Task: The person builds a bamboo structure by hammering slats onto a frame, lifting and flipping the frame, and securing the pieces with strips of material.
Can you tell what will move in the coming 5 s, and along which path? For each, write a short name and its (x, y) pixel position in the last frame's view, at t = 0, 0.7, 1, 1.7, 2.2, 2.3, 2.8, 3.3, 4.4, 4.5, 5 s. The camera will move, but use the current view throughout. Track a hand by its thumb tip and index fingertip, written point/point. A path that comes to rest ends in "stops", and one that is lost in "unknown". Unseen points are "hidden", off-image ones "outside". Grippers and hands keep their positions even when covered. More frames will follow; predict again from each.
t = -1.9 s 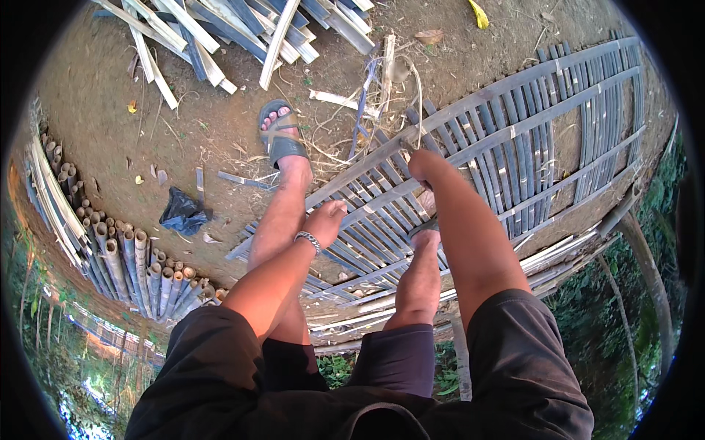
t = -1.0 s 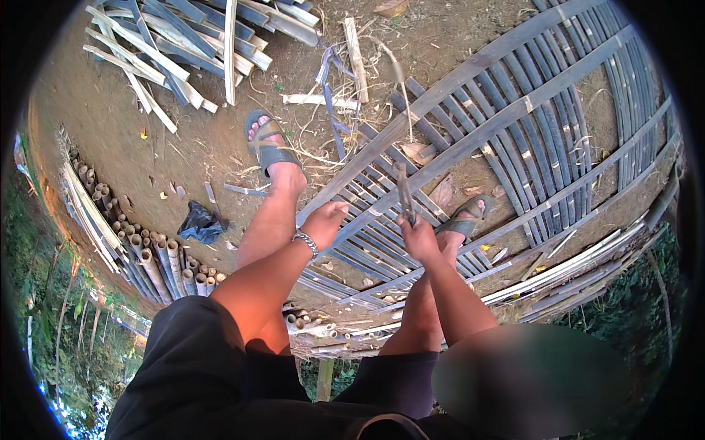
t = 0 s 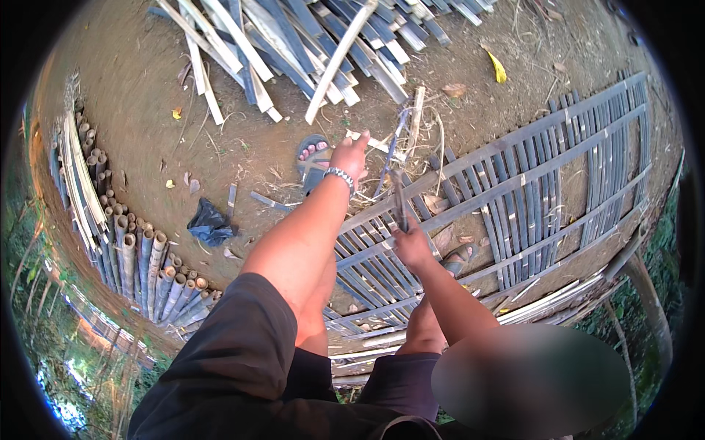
dark metal pincers: (399, 200) (435, 101) stops
left hand: (366, 133)/(359, 142) (305, 283)/(304, 282) (291, 264)/(295, 266) (221, 228)/(220, 224) (256, 162)/(250, 152) (272, 164)/(265, 151) (262, 89)/(257, 69) (318, 156)/(316, 135) (519, 216)/(516, 196) (513, 223)/(512, 204) (502, 222)/(530, 203)
right hand: (391, 230)/(399, 213) (415, 201)/(430, 181) (415, 295)/(417, 284) (343, 298)/(353, 297) (312, 299)/(319, 291) (295, 301)/(302, 295) (180, 261)/(190, 256) (265, 244)/(267, 236) (431, 304)/(424, 303) (450, 308)/(445, 306) (495, 302)/(495, 300)

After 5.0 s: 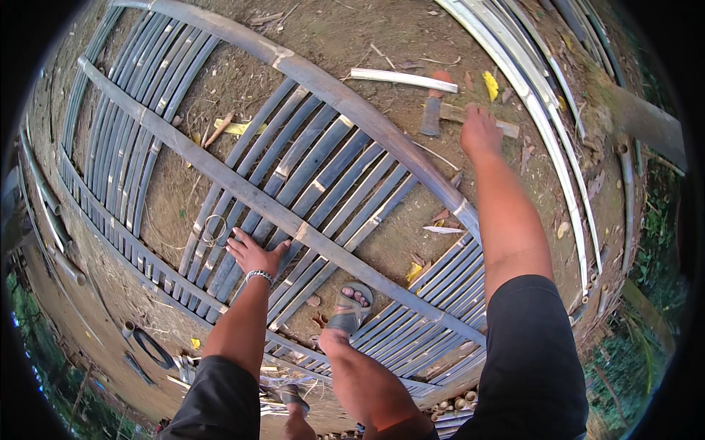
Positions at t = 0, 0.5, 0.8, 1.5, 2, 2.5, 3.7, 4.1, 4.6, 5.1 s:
wooden-handled hatchet: (463, 117) (439, 87) (407, 79) (399, 381) outside outside outside (350, 438) (357, 436) (349, 418)
bamboo slat with a pale inner face: (403, 79) (403, 79) (395, 90) (397, 318) outside (207, 383) (207, 353) stops
short grey bamboo slat: (346, 392) (346, 392) (346, 392) (346, 392) (346, 392) (346, 392) (346, 392) (333, 390) (337, 416) (271, 387)
left hand: (285, 245)/(232, 229) (288, 248)/(234, 232) (288, 247)/(235, 231) (307, 330)/(312, 309) outside (229, 427)/(230, 418) (328, 415)/(329, 405) (333, 393)/(336, 389) (330, 419)/(329, 414) (272, 395)/(264, 386)
right hand: (472, 120)/(471, 111) (444, 105)/(449, 89) (420, 95)/(422, 81) (401, 333)/(388, 314) outside outside outside (345, 435)/(345, 435) (352, 433)/(355, 432) (353, 421)/(355, 415)

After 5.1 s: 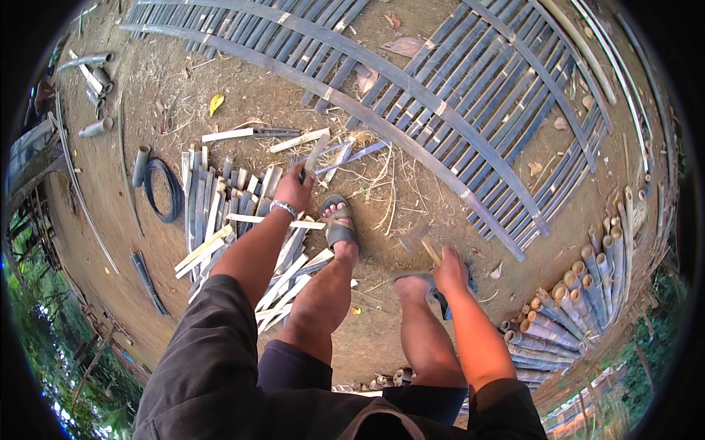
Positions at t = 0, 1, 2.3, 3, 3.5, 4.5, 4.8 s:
wooden-handled hatchet: (434, 253) (414, 209) stops
short grey bamboo slat: (314, 156) (354, 161) (358, 90) stops
slatted bamboo frame: (413, 66) (413, 66) (416, 48) (413, 51) (407, 47) stops
left hand: (312, 177)/(303, 165) (341, 175)/(344, 156) (342, 120)/(334, 113) (343, 125)/(330, 115) (327, 137)/(323, 130) (342, 120)/(334, 117) (339, 121)/(335, 117)
right hand: (439, 264)/(443, 253) (419, 161)/(425, 139) stops

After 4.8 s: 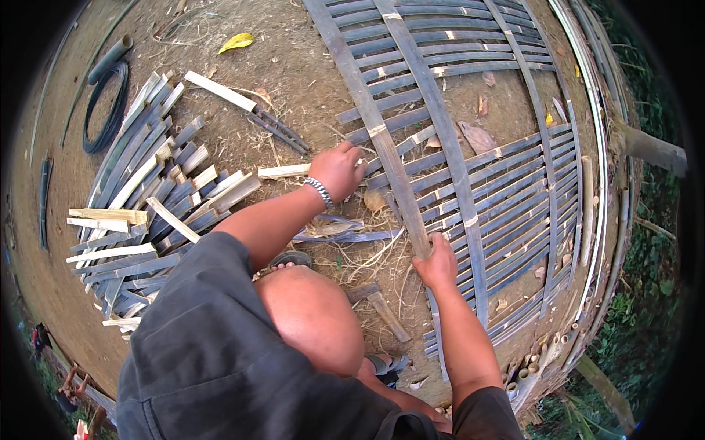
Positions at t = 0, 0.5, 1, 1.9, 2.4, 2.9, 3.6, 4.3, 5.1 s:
short pale wooden stick: (291, 170) (309, 169) (309, 170) (344, 153) (346, 143) (349, 146) (350, 149) (356, 146) (356, 140)
left hand: (362, 167)/(358, 158) (320, 174)/(325, 161) (313, 179)/(317, 165) (342, 168)/(356, 160) (352, 171)/(356, 158) (333, 147)/(324, 121) (348, 155)/(325, 116) (353, 155)/(328, 111) (368, 169)/(372, 157)
right hand: (417, 259)/(431, 239) (416, 249)/(434, 230) (375, 164)/(371, 162) (389, 165)/(379, 161) (385, 163)/(378, 162) (391, 170)/(382, 149) (401, 211)/(415, 181) stops

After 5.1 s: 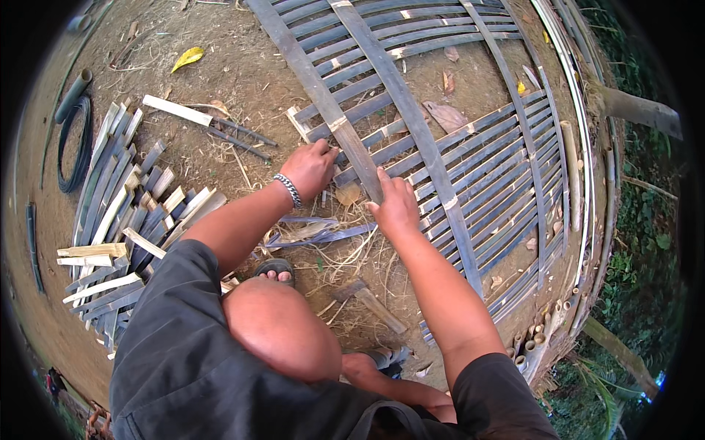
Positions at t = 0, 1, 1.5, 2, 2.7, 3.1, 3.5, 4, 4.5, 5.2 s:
short grey bamboo slat: (372, 139) (370, 141) (370, 141) (371, 137) (374, 137) (374, 137) (379, 129) (384, 126) (387, 126) (407, 153)
slatted bamboo frame: (446, 121) (438, 119) (446, 122) (445, 122) (448, 122) (437, 120) (438, 118) (443, 122) (443, 122) (464, 147)
left hand: (332, 165)/(335, 152) (315, 209)/(326, 192) (321, 185)/(322, 174) (321, 170)/(316, 153) (329, 169)/(325, 151) (327, 148)/(353, 135) (365, 138)/(369, 110) (383, 131)/(378, 116) (388, 131)/(380, 117) (413, 160)/(401, 138)
right hand: (370, 207)/(382, 169) (388, 251)/(404, 219) (389, 240)/(404, 211) (388, 239)/(404, 212) (396, 238)/(416, 215) (452, 254)/(468, 229) (452, 255)/(466, 228) (451, 255)/(464, 228) (451, 253)/(464, 227) (468, 268)/(482, 247)

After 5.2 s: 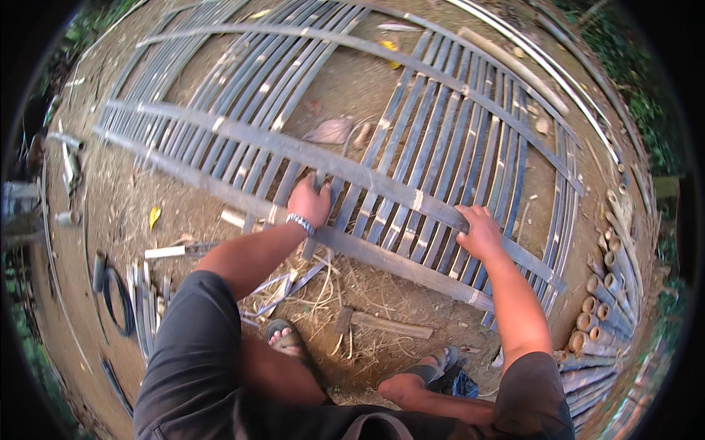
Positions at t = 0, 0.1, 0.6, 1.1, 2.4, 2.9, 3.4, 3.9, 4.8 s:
short grey bamboo slat: (318, 185) (336, 192) (386, 220) (381, 225) (388, 240) (388, 240) (388, 240) (388, 240) (390, 215)
short pale wooden stick: (240, 221) (240, 221) (240, 221) (240, 221) (240, 221) (248, 226) (241, 251) (392, 284) (445, 231)
slatted bamboo frame: (352, 143) (367, 138) (402, 160) (396, 157) (391, 167) stops
left hand: (327, 186)/(311, 176) (344, 194)/(327, 183) (389, 224)/(377, 208) (383, 224)/(379, 211) (366, 294)/(363, 288) (251, 223)/(236, 234) (249, 246)/(247, 248) (400, 306)/(402, 304) (388, 222)/(377, 211)
right hand: (461, 237)/(459, 209) (475, 241)/(473, 213) (503, 256)/(502, 232) (476, 251)/(478, 221) (409, 206)/(415, 179) (400, 287)/(395, 259) (420, 294)/(410, 270) (399, 310)/(398, 294) (456, 246)/(452, 228)

